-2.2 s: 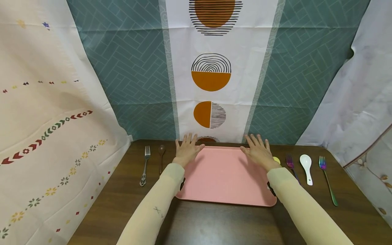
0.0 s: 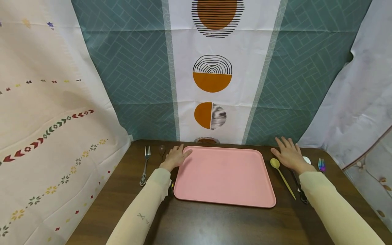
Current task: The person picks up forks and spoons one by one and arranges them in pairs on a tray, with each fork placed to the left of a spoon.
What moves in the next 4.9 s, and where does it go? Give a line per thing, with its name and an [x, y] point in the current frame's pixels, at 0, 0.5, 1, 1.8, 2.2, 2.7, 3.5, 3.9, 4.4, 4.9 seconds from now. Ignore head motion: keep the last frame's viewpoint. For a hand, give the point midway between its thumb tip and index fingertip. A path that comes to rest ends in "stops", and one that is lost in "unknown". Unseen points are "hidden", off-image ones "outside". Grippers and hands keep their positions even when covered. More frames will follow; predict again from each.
left hand: [185, 148] [183, 149] [182, 153] [180, 156] stops
right hand: [272, 143] [278, 147] [286, 151] [292, 158] [290, 167] [292, 173] stops

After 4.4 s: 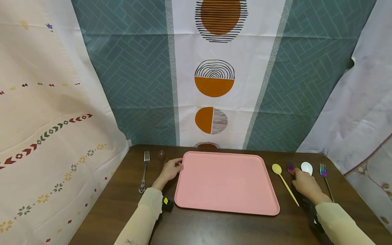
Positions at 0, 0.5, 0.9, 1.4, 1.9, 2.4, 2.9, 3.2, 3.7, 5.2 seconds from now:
purple fork with ornate handle: [299, 186] [298, 185] [299, 185] [298, 181] [291, 175] [283, 173] [271, 170] [263, 169] [250, 166] [221, 169]
right hand: [294, 179] [294, 179] [294, 178] [292, 172] [285, 166] [277, 164] [264, 162] [257, 160] [244, 159] [215, 163]

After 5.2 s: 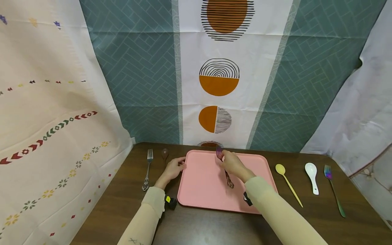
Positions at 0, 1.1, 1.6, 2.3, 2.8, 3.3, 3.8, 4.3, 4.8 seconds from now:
purple fork with ornate handle: [225, 168] [209, 171] [204, 172] [199, 173] [195, 175] [192, 176] stops
right hand: [218, 162] [203, 166] [199, 167] [194, 171] [194, 171] [191, 172] [191, 172] [190, 171] [197, 165]

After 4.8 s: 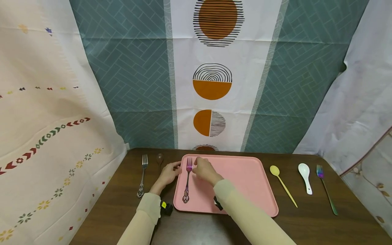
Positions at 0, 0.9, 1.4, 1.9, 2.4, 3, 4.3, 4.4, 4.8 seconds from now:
right hand: [192, 168] [216, 159] [225, 157] [236, 155] [248, 153] [263, 156] [277, 176] stops

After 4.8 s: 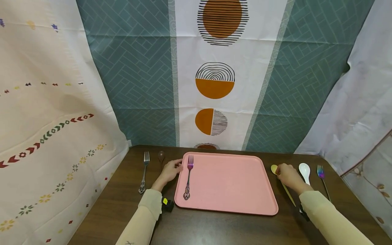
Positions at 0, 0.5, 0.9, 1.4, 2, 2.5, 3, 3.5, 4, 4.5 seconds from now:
yellow long-handled spoon: [284, 184] [284, 186] [285, 185] [279, 178] [266, 175] [256, 174] [244, 174] [235, 175] [224, 175] [215, 176]
right hand: [277, 176] [278, 176] [279, 175] [272, 169] [259, 165] [249, 165] [236, 166] [227, 167] [216, 167] [207, 168]

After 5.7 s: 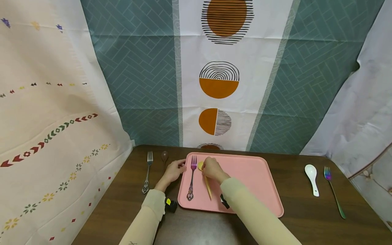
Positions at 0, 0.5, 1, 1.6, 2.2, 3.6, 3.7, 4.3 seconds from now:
right hand: [201, 173] [201, 173] [201, 173] [197, 171] [198, 170] [217, 166] [218, 166] [229, 164]

